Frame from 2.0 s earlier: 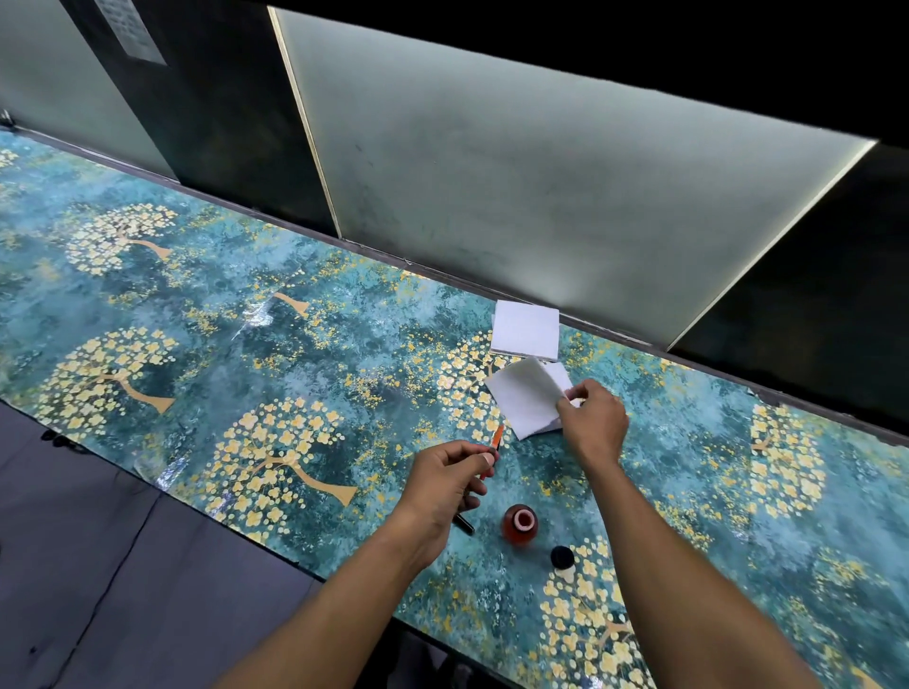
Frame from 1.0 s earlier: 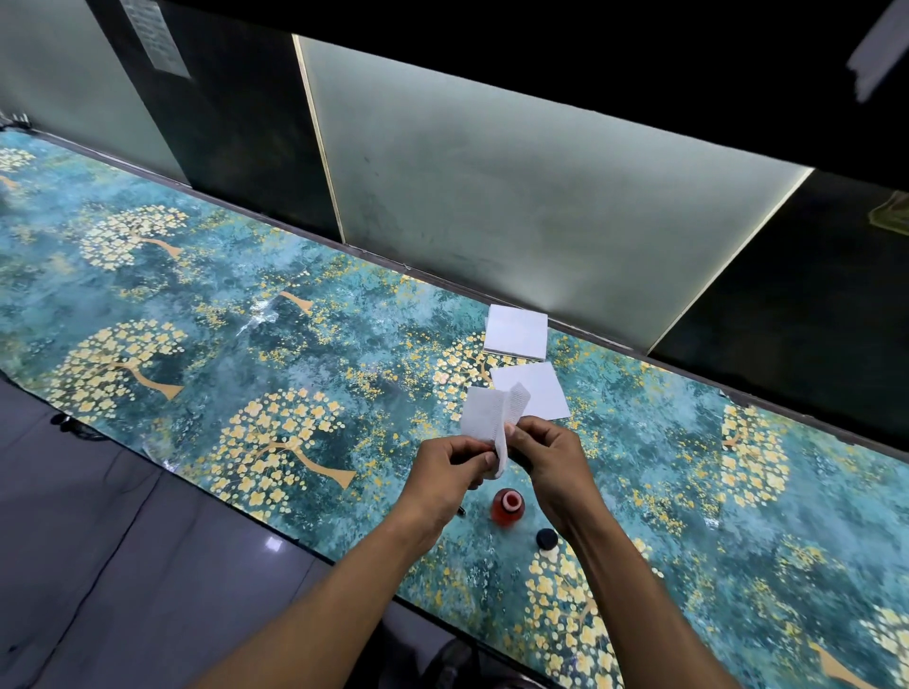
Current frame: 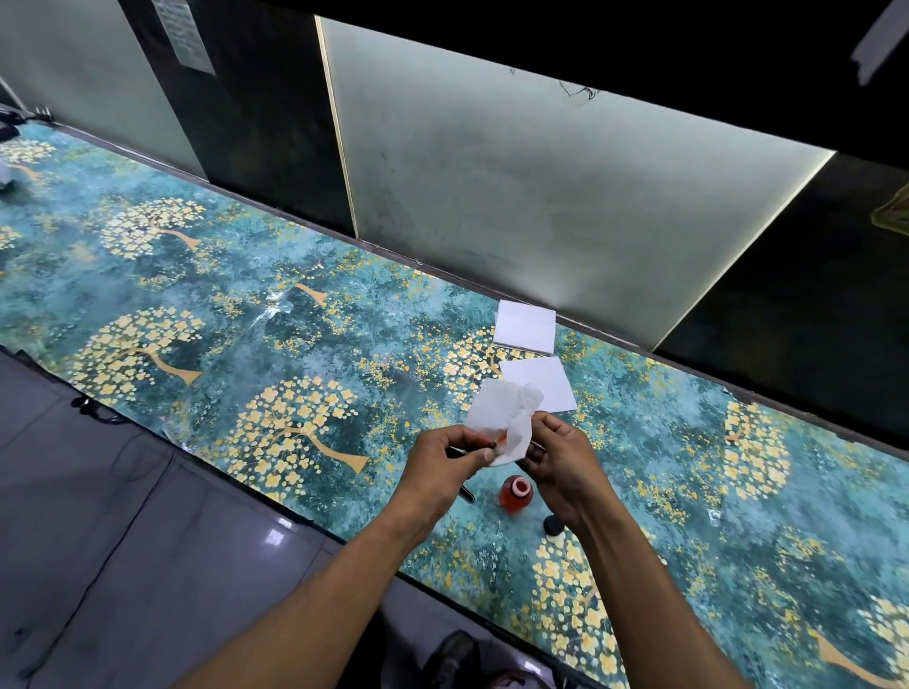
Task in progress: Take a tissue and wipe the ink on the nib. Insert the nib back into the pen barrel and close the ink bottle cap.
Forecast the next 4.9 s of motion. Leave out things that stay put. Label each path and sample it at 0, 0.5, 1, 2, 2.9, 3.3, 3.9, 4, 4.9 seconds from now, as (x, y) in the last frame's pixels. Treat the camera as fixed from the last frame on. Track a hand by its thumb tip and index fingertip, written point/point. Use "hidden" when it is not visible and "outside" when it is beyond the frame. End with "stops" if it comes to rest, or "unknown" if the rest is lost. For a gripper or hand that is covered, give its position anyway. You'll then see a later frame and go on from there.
white tissue: (504, 415) (525, 405) (586, 471) stops
orange ink cartridge: (500, 442) (497, 442) (475, 458) (427, 460) (397, 461) (418, 436) (438, 438) (441, 433) (438, 450)
black pen barrel: (466, 493) (466, 493) (466, 493) (466, 493) (435, 473) (447, 464) (448, 468) (451, 473) (427, 484)
left hand: (493, 454)/(495, 448) (483, 461)/(488, 459) (463, 477)/(468, 476) (428, 480)/(429, 477) (407, 464)/(402, 463) (426, 443)/(424, 442) (447, 466)/(446, 454) (449, 468)/(447, 456) (434, 471)/(437, 453)
right hand: (518, 421)/(515, 425) (547, 420)/(549, 417) (613, 464)/(605, 472) (496, 427)/(505, 413) (446, 480)/(443, 472) (451, 473)/(447, 465) (451, 473)/(450, 465) (452, 472)/(451, 465) (472, 429)/(480, 426)

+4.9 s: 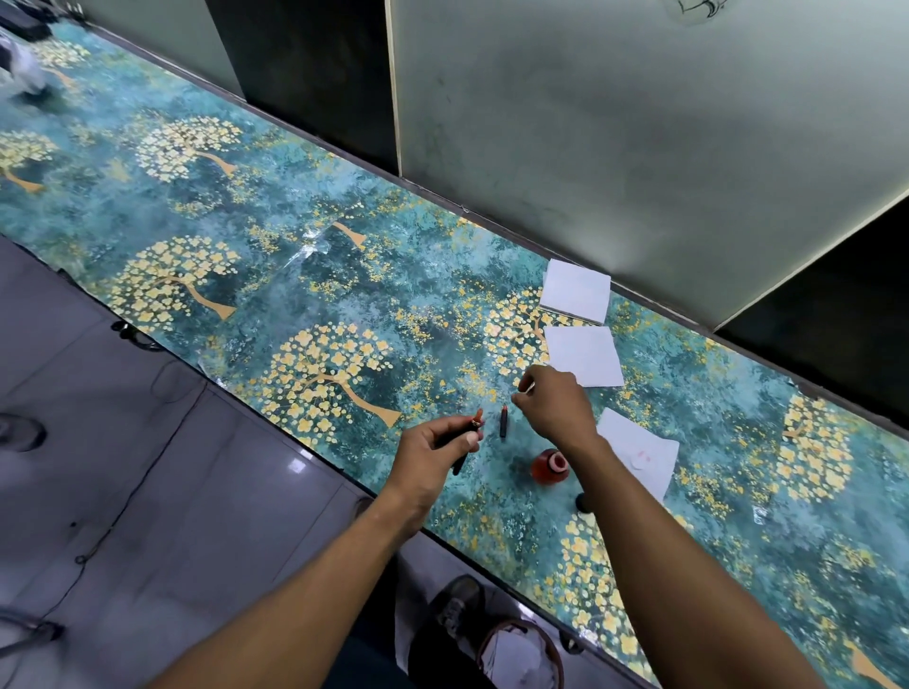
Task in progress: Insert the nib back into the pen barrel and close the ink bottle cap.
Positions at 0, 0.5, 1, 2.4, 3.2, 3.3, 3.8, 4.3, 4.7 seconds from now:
orange ink cartridge: (479, 418) (471, 418) (509, 422) hidden hidden hidden hidden hidden hidden
black pen barrel: (464, 452) (454, 443) (492, 440) (496, 450) (495, 452) (496, 453) (497, 449) (488, 441) (469, 431)
black pen nib section: (503, 422) (488, 404) (525, 407) (517, 425) (515, 428) (516, 429) (515, 426) (517, 414) (503, 398)
left hand: (472, 439)/(477, 421) (465, 434)/(464, 427) (500, 435)/(501, 428) (505, 441)/(507, 434) (505, 441)/(508, 434) (507, 442)/(510, 435) (505, 436)/(508, 431) (498, 437)/(502, 426) (475, 435)/(477, 424)
right hand: (512, 398)/(521, 395) (491, 395)/(491, 395) (536, 403)/(532, 397) (519, 410)/(529, 422) (516, 417)/(521, 424) (513, 414)/(522, 426) (518, 414)/(522, 422) (538, 395)/(534, 397) (541, 373)/(554, 389)

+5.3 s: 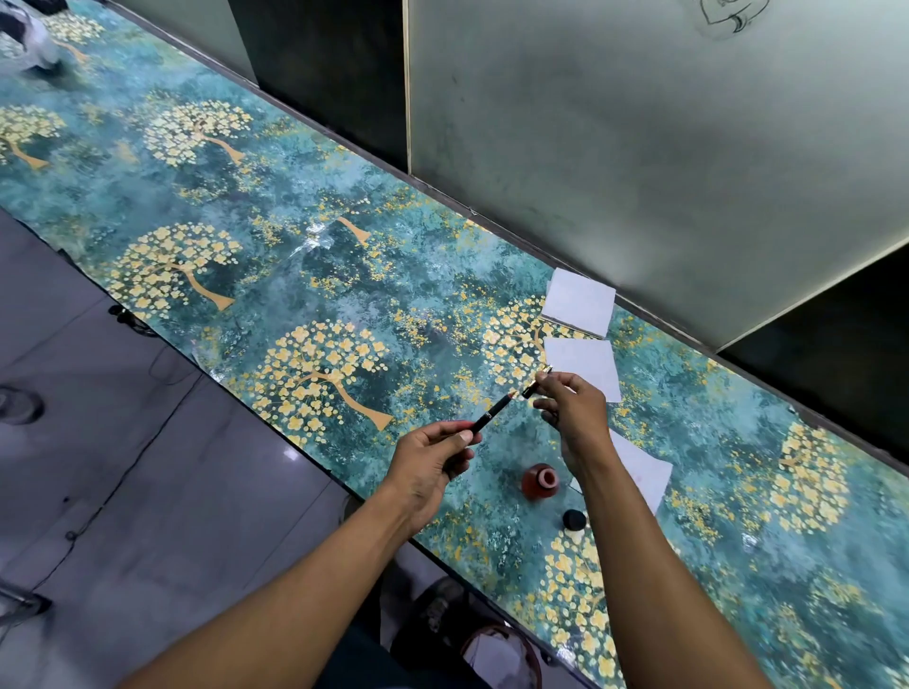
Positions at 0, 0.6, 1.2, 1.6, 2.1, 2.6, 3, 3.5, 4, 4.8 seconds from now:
black pen barrel: (464, 438) (488, 443) (496, 468) (489, 468) (504, 449) hidden hidden hidden hidden hidden
black pen cap with metal clip: (535, 385) (552, 377) (522, 414) (502, 422) (511, 425) stops
black ink bottle cap: (574, 520) (574, 520) (574, 520) (574, 520) (576, 521) (587, 486) (555, 474) stops
left hand: (471, 442)/(472, 429) (489, 447)/(491, 436) (506, 453)/(504, 448) (498, 453)/(491, 458) (498, 455)/(490, 461) (534, 494)/(535, 459) (541, 494)/(546, 466) stops
right hand: (539, 375)/(541, 384) (556, 375)/(561, 376) (528, 406)/(533, 410) (571, 434)/(575, 443) (575, 528)/(587, 517) (582, 495)/(586, 481) (553, 489)/(549, 471) (539, 472)/(565, 475) (546, 478)/(557, 463) (544, 482)/(550, 465)

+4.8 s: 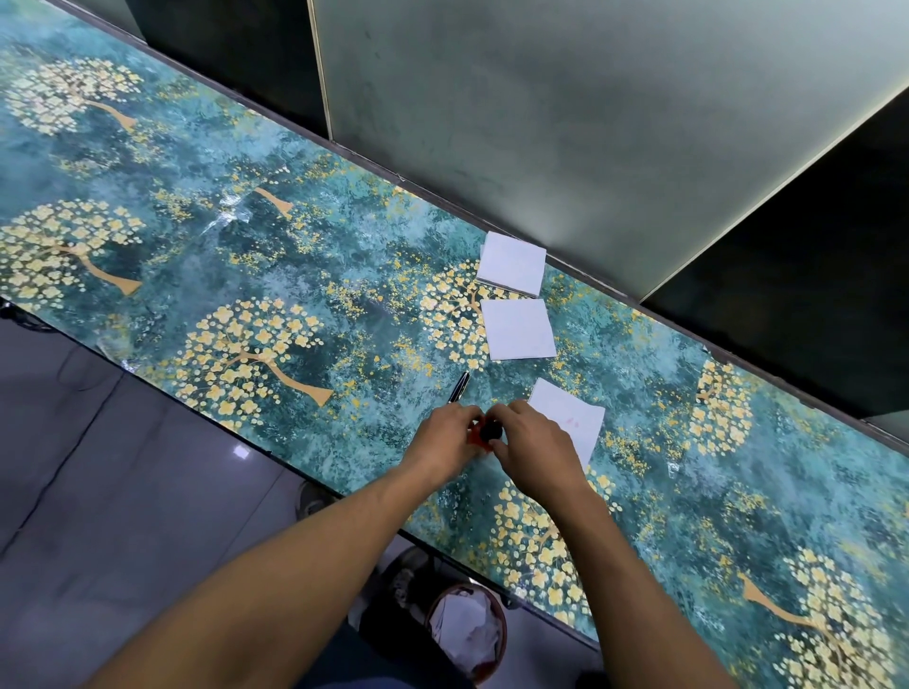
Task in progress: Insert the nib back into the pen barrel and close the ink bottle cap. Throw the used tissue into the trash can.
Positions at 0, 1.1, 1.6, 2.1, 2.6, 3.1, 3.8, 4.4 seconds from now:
white tissue: (571, 418) (571, 418) (571, 418) (571, 418) (572, 426) (582, 460) outside outside
left hand: (484, 448)/(486, 427) (479, 444)/(483, 425) (479, 446)/(483, 422) (483, 452)/(486, 422) (481, 451)/(484, 418) (482, 463)/(472, 413) (451, 627)/(462, 581) (432, 678)/(448, 632)
right hand: (486, 435)/(491, 419) (482, 431)/(500, 426) (486, 436)/(499, 429) (519, 437)/(531, 425) (564, 442)/(583, 451) (567, 471)/(572, 459) (518, 666)/(529, 649) outside

